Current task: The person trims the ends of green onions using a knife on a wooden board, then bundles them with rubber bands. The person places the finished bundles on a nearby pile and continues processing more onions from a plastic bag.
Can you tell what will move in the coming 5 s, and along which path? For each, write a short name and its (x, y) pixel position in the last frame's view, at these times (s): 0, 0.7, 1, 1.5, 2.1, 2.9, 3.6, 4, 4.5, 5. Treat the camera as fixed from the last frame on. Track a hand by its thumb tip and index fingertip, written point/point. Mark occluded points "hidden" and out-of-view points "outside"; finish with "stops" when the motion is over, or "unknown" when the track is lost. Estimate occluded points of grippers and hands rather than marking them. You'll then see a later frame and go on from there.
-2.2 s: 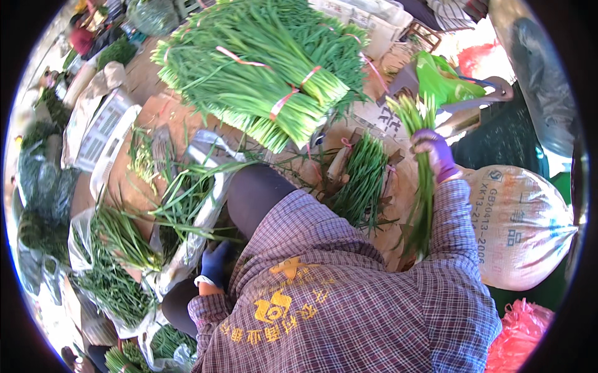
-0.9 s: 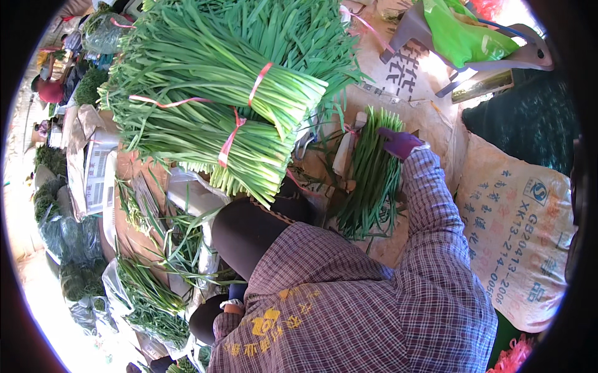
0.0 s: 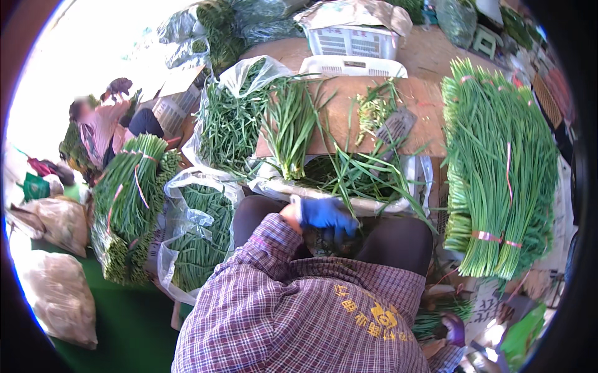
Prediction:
leafy bunch of green onions: (291, 131) (291, 130) (292, 132) (307, 134) (313, 133) (322, 80) (402, 142) (423, 179) (419, 164) (410, 147)
left hand: (358, 224)/(350, 234) (292, 168)/(288, 171) (300, 168)/(298, 169) (317, 161)/(321, 195) (306, 129)/(322, 129) (309, 106)/(305, 82) (315, 123)/(316, 103) (330, 196)/(352, 206) (357, 206)/(364, 196) (336, 189)/(355, 205)
right hand: (451, 314)/(445, 311) (291, 158)/(293, 148) (294, 159)/(295, 148) (339, 160)/(332, 150) (330, 163)/(328, 147) (316, 115)/(308, 110) (421, 108)/(413, 99) (464, 136)/(444, 114) (464, 131)/(460, 122) (459, 127)/(455, 113)

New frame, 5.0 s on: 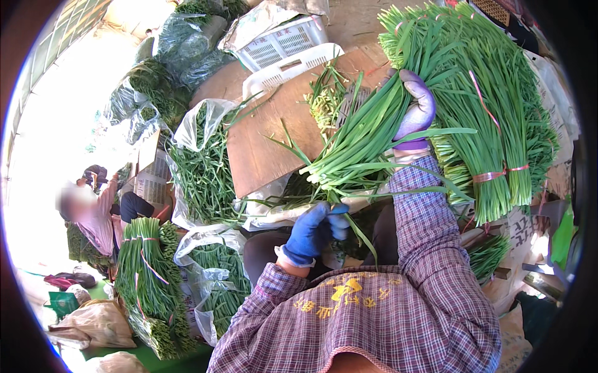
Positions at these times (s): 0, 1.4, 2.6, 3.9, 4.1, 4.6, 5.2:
leafy bunch of green onions: (376, 126) (382, 132) (373, 134) (386, 145) (387, 147) (383, 149) (393, 144)
left hand: (318, 203)/(344, 208) (266, 190)/(285, 186) (345, 198)/(345, 173) (334, 202)/(357, 195) (340, 192)/(355, 187) (336, 190)/(357, 187) (308, 194)/(308, 190)
right hand: (413, 84)/(404, 72) (425, 88)/(412, 74) (402, 93)/(391, 83) (418, 86)/(399, 79) (415, 87)/(403, 84) (414, 88)/(400, 76) (430, 83)/(401, 71)

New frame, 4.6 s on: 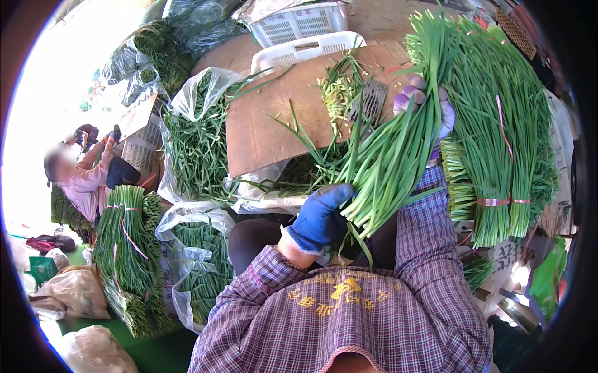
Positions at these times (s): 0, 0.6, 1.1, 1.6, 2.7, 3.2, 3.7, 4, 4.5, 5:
leafy bunch of green onions: (402, 154) (414, 151) (414, 140) (270, 251) (333, 263) (423, 229) (403, 252) (403, 252) (395, 263) (394, 261)
left hand: (346, 188)/(366, 188) (310, 185)/(309, 180) (293, 192)/(302, 200) (306, 195)/(361, 218) (325, 279)/(355, 248) (359, 257)/(376, 247) (385, 285)/(394, 265) (394, 284)/(395, 257) (355, 266)/(361, 235) (356, 279)/(357, 253)
right hand: (445, 99)/(436, 84) (464, 99)/(438, 79) (456, 101)/(446, 96) (309, 266)/(303, 266) (373, 286)/(350, 294) (454, 253)/(435, 253) (416, 286)/(406, 285) (422, 297)/(409, 295) (427, 303)/(414, 307) (427, 297)/(415, 302)

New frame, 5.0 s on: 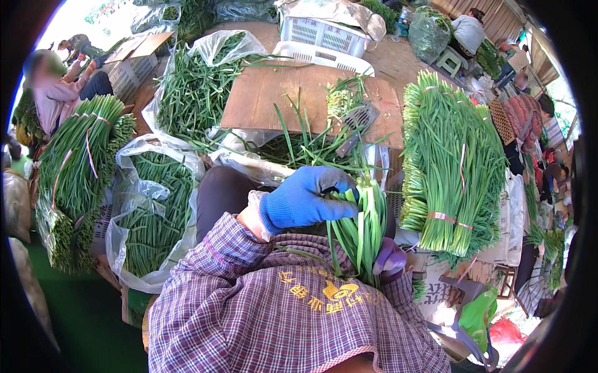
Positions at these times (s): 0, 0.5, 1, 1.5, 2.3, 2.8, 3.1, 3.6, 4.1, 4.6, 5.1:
left hand: (351, 215)/(353, 195) (355, 200)/(351, 189) (348, 214)/(348, 193) (288, 120)/(303, 124) (357, 187)/(351, 182) (357, 201)/(363, 190) (360, 212)/(367, 200) (359, 216)/(365, 199) (351, 213)/(358, 201) (333, 184)/(338, 175) (335, 173)/(338, 167)
right hand: (389, 268)/(376, 273) (391, 267)/(377, 272) (391, 265)/(377, 270) (394, 267)/(379, 272) (391, 267)/(377, 271) (387, 270)/(375, 273) (385, 272)/(372, 273) (380, 270)/(368, 271) (381, 272)/(368, 272) (376, 271)/(365, 270) (373, 272)/(364, 270)

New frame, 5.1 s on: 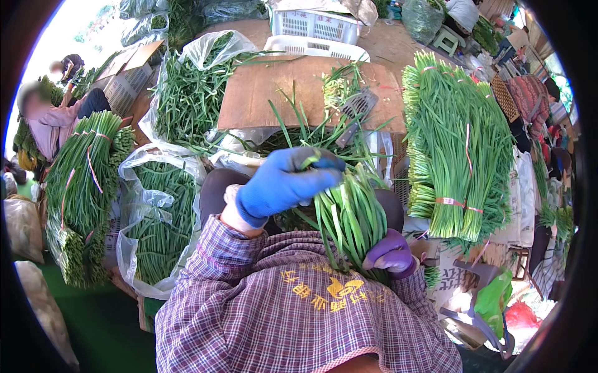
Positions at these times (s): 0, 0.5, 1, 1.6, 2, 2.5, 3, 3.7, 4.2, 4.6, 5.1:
leafy bunch of green onions: (355, 222) (363, 219) (367, 224) (377, 217) (386, 209) (400, 189) (420, 189) (405, 217) (372, 231) (394, 225) (489, 315)
left hand: (330, 168)/(334, 160) (320, 171)/(320, 173) (341, 183)/(339, 179) (264, 65)/(265, 65) (232, 44)/(234, 45) (342, 179)/(324, 185) (344, 182)/(335, 197) (354, 198)/(368, 178) (379, 168)/(387, 162) (431, 173)/(430, 165) (394, 238)/(407, 229)
right hand: (380, 267)/(370, 265) (385, 264)/(373, 263) (386, 264)/(374, 263) (390, 261)/(376, 259) (391, 259)/(377, 257) (389, 254)/(377, 252) (376, 256)/(371, 251) (365, 262)/(362, 254) (391, 259)/(394, 230) (378, 246)/(395, 229) (443, 314)/(456, 297)

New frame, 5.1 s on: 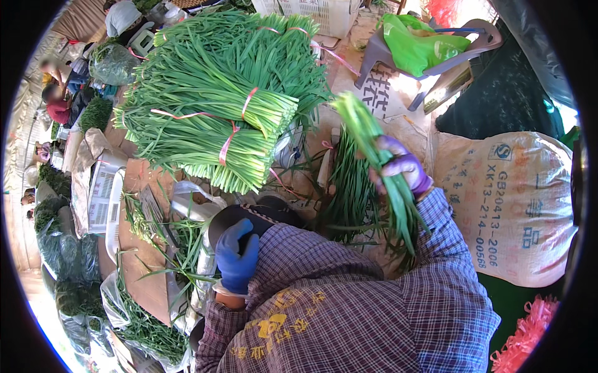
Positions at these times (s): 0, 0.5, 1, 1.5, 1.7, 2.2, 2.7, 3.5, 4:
leafy bunch of green onions: (385, 168) (357, 175) (349, 170) (351, 169) (351, 169) (351, 169) hidden hidden hidden
clear plastic bag of green onions: outside outside outside outside outside outside outside outside (242, 371)
left hand: (255, 238)/(246, 222) (259, 237)/(254, 222) (268, 231)/(262, 214) (267, 226)/(259, 211) (269, 227)/(261, 213) (269, 224)/(262, 212) (185, 297)/(180, 289) outside outside
right hand: (386, 172)/(372, 143) (365, 168)/(364, 150) (370, 162)/(369, 155) (377, 150)/(378, 144) (371, 150)/(369, 141) (357, 147)/(353, 138) (261, 154)/(254, 143) (229, 284)/(228, 286) (234, 277)/(232, 277)

